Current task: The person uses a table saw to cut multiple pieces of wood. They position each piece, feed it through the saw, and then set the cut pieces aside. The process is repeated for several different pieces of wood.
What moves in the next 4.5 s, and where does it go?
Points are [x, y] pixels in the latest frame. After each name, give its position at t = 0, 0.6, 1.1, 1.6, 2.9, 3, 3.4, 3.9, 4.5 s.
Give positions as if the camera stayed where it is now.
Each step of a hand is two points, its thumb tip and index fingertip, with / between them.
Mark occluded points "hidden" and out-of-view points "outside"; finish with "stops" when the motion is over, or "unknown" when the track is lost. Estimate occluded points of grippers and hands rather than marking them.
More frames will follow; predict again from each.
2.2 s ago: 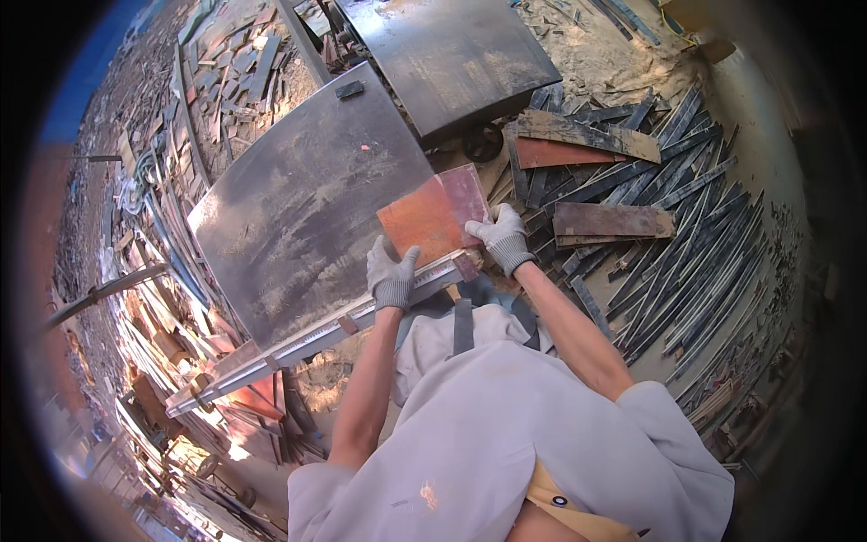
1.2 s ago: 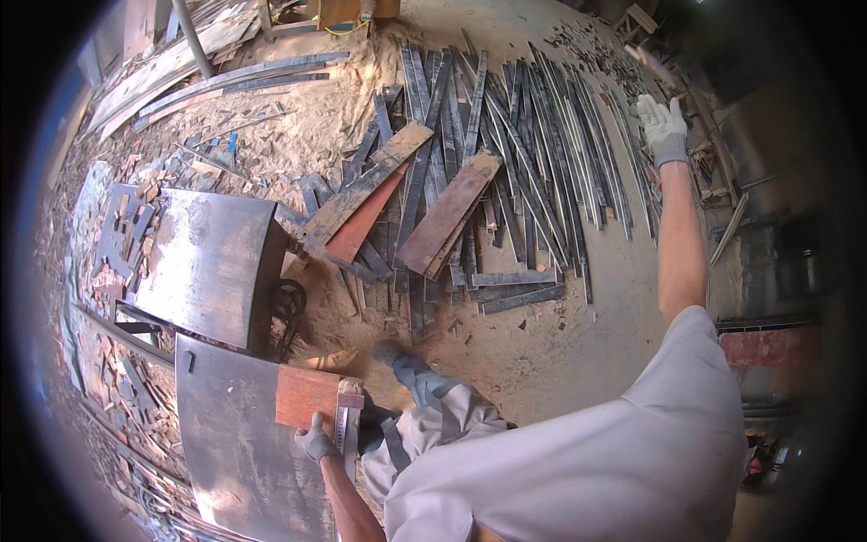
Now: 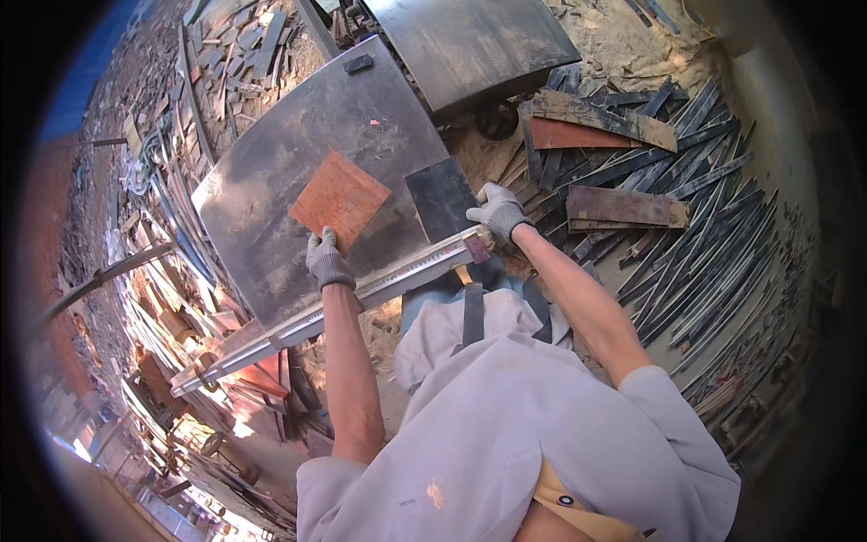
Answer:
orange plywood board: [339, 201] [334, 214] [355, 191] [421, 197] [434, 132] [422, 110] [387, 47] [356, 6] [353, 28]
small black board: [442, 199] [460, 188] [540, 157] hidden hidden hidden hidden hidden hidden
sliding saw table with ruler fence: [322, 183] [322, 183] [322, 183] [322, 183] [296, 144] [288, 128] [270, 77] [252, 42] [253, 56]
left hand: [325, 225]/[319, 222] [461, 255]/[449, 221] [433, 214]/[381, 192] [422, 222]/[380, 210] [434, 199]/[422, 170] [423, 175]/[410, 147] [377, 97]/[371, 76] [355, 43]/[345, 31] [362, 70]/[355, 52]
right hand: [469, 214]/[483, 204] [491, 202]/[495, 191] [582, 179]/[580, 187] [637, 242]/[634, 239] [491, 157]/[478, 132] [477, 127]/[464, 109] [440, 56]/[430, 48] [408, 10]/[402, 3] outside

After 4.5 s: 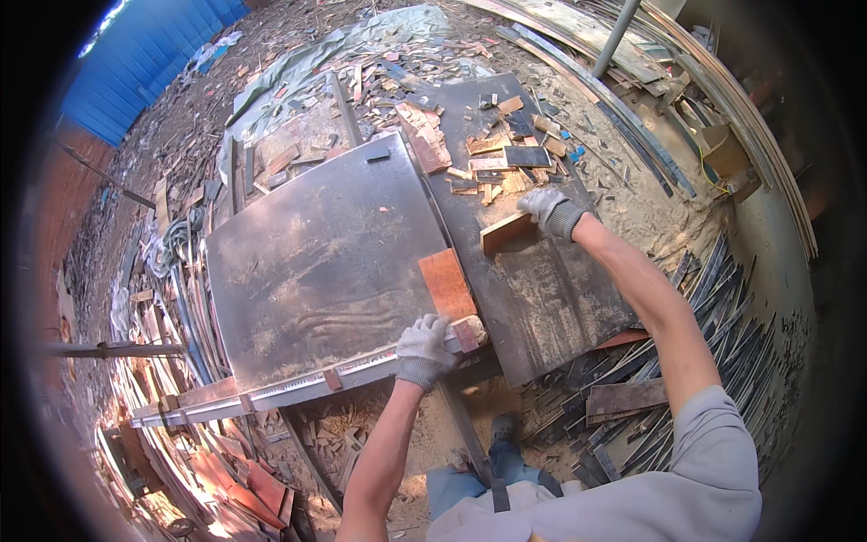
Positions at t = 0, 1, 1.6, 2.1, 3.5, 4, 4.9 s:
orange plywood board: [446, 285] [488, 387] [486, 405] [483, 415] hidden hidden hidden
orange plywood offcut: [508, 233] [471, 91] [421, 211] [380, 225] hidden hidden hidden
long worn black and tan plank: [639, 319] [639, 319] [639, 319] [639, 319] [639, 319] [639, 319] [651, 350]
sliding saw table with ruler fence: [322, 264] [358, 352] [362, 370] [361, 373] [393, 358] stops
bunch of wood scraps: [508, 156] [440, 90] hidden hidden hidden hidden hidden
left hand: [454, 345]/[446, 320] [493, 443]/[484, 417] [490, 460]/[487, 436] [486, 465]/[485, 443] [558, 467]/[556, 440] [577, 419]/[558, 409] [549, 425]/[540, 415]
right hand: [534, 216]/[526, 208] [498, 94]/[496, 86] [447, 192]/[446, 178] [412, 237]/[420, 213] [685, 466]/[677, 464] [602, 353]/[600, 358] [646, 371]/[633, 382]

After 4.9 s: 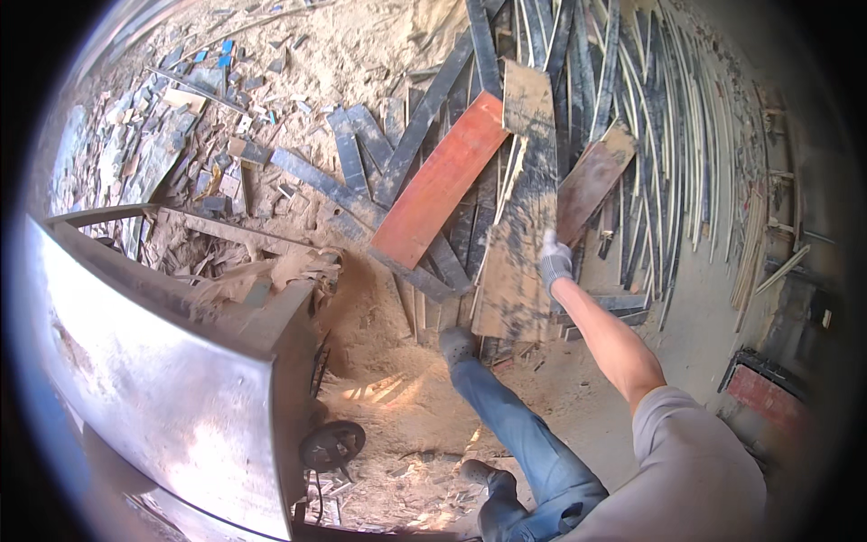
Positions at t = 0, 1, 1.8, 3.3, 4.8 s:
long worn black and tan plank: [522, 210] outside outside outside outside
sliding saw table with ruler fence: [169, 518] [169, 518] [169, 518] outside [154, 531]
right hand: [547, 227]/[542, 251] outside outside [323, 536]/[298, 525] unknown

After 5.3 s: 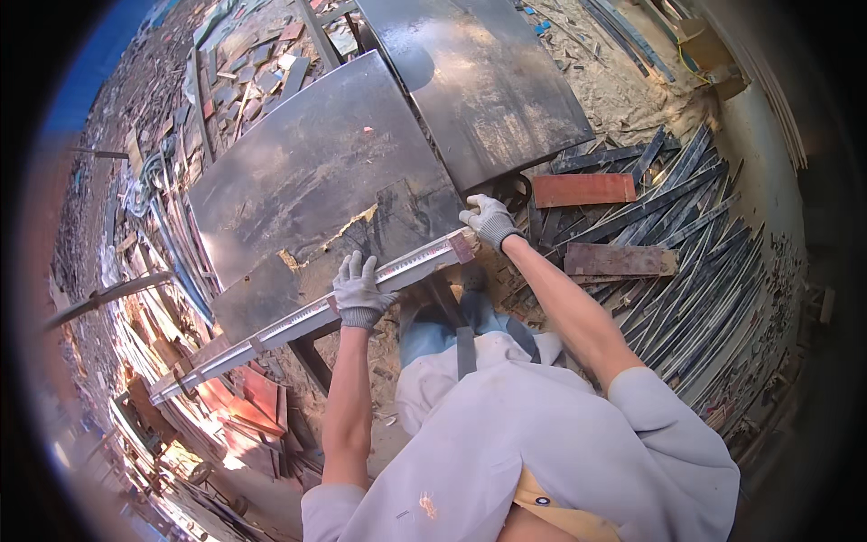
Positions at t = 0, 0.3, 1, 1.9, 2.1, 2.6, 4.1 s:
long worn black and tan plank: [339, 255] [348, 248] [357, 221] [294, 105] [298, 97] [325, 223] [328, 157]
sliding saw table with ruler fence: [314, 183] [314, 177] [303, 160] [277, 70] [283, 63] [302, 152] [282, 109]
dark plank offcut: hidden hidden hidden [407, 55] [485, 141] hidden hidden
left hand: [399, 294]/[372, 258] [406, 292]/[373, 245] [386, 266]/[368, 232] [326, 134]/[312, 110] [335, 135]/[321, 110] [381, 255]/[362, 222] [356, 198]/[341, 163]
right hand: [464, 214]/[474, 201] [473, 212]/[484, 203] [488, 188]/[486, 171] [421, 75]/[427, 75] [513, 149]/[513, 156] [605, 205]/[601, 207] [451, 125]/[449, 115]

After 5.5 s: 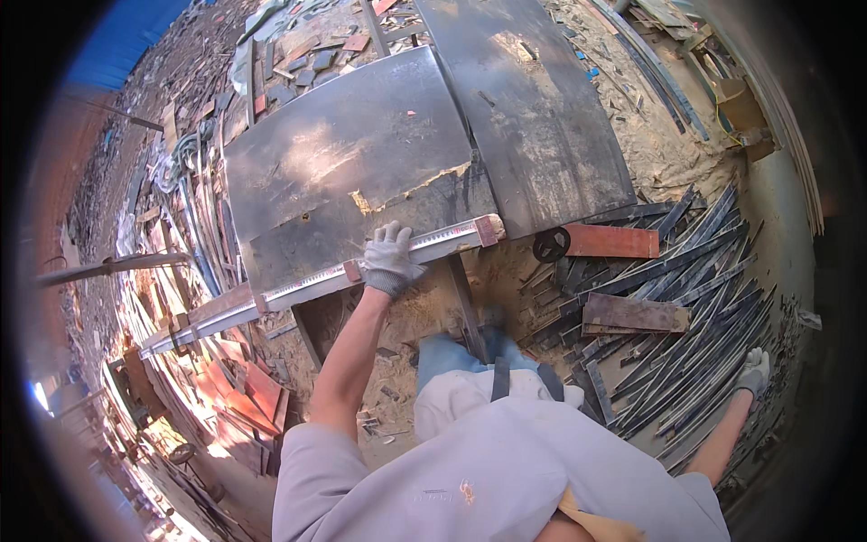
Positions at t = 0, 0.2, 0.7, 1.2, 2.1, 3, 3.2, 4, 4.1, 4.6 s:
long worn black and tan plank: [363, 233] [378, 267] [432, 315] [488, 273] [387, 106] [436, 214] [436, 268] [484, 311] [493, 305] [481, 264]
sliding saw table with ruler fence: [352, 163] [359, 195] [377, 257] [388, 222] [342, 79] [387, 166] [377, 217] [386, 260] [386, 260] [370, 222]
left hand: [417, 261]/[407, 230] [430, 299]/[422, 271] [467, 363]/[441, 327] [458, 337]/[450, 309] [391, 152]/[387, 127] [441, 277]/[437, 245] [443, 314]/[409, 282] [438, 354]/[415, 340] [446, 348]/[425, 334] [427, 304]/[415, 292]
right hand: [765, 349]/[761, 342] [685, 304]/[681, 299] [547, 289]/[550, 274] [606, 255]/[609, 244] [551, 96]/[563, 86] [726, 408]/[723, 403] [612, 304]/[609, 297] [565, 309]/[567, 297] [573, 302]/[575, 291] [564, 262]/[570, 250]

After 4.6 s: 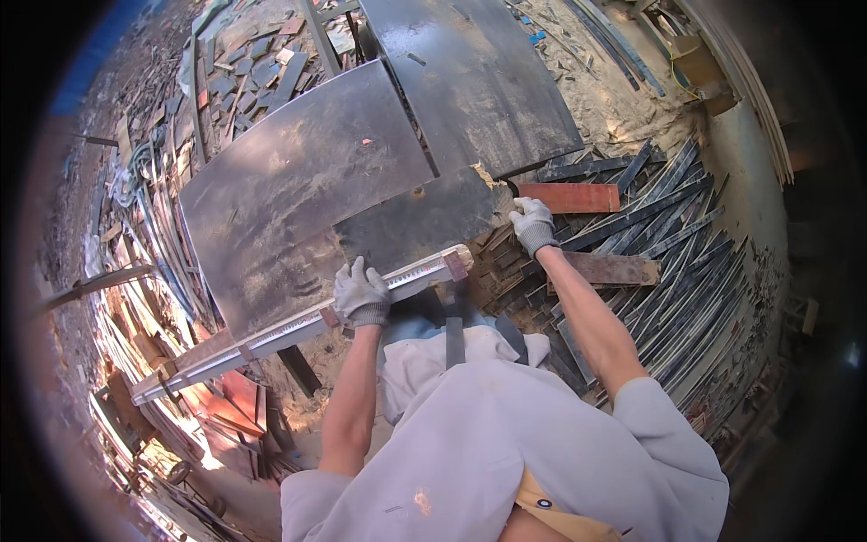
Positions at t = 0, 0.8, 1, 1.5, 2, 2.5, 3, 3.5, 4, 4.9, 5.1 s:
long worn black and tan plank: [423, 224] [416, 185] [421, 189] [396, 153] [357, 96] [327, 79] [370, 160] [417, 231] [433, 217] [396, 156] [395, 152]
sliding saw table with ruler fence: [305, 194] [301, 157] [307, 160] [293, 126] [275, 82] [262, 69] [289, 136] [304, 201] [310, 190] [295, 128] [293, 127]
left hand: [371, 271]/[358, 260] [370, 228]/[352, 223] [371, 233]/[355, 229] [347, 192]/[330, 193] [320, 131]/[304, 135] [299, 110]/[284, 116] [342, 199]/[327, 199] [386, 272]/[375, 261] [405, 260]/[394, 251] [372, 193]/[355, 188] [370, 188]/[354, 183]
right hand: [512, 214]/[517, 201] [504, 179]/[509, 167] [508, 182]/[512, 171] [487, 146]/[486, 136] [458, 86]/[458, 80] [462, 103]/[463, 109] [689, 323]/[685, 323] [474, 230]/[478, 201] [493, 224]/[499, 203] [463, 160]/[459, 155] [463, 154]/[461, 145]

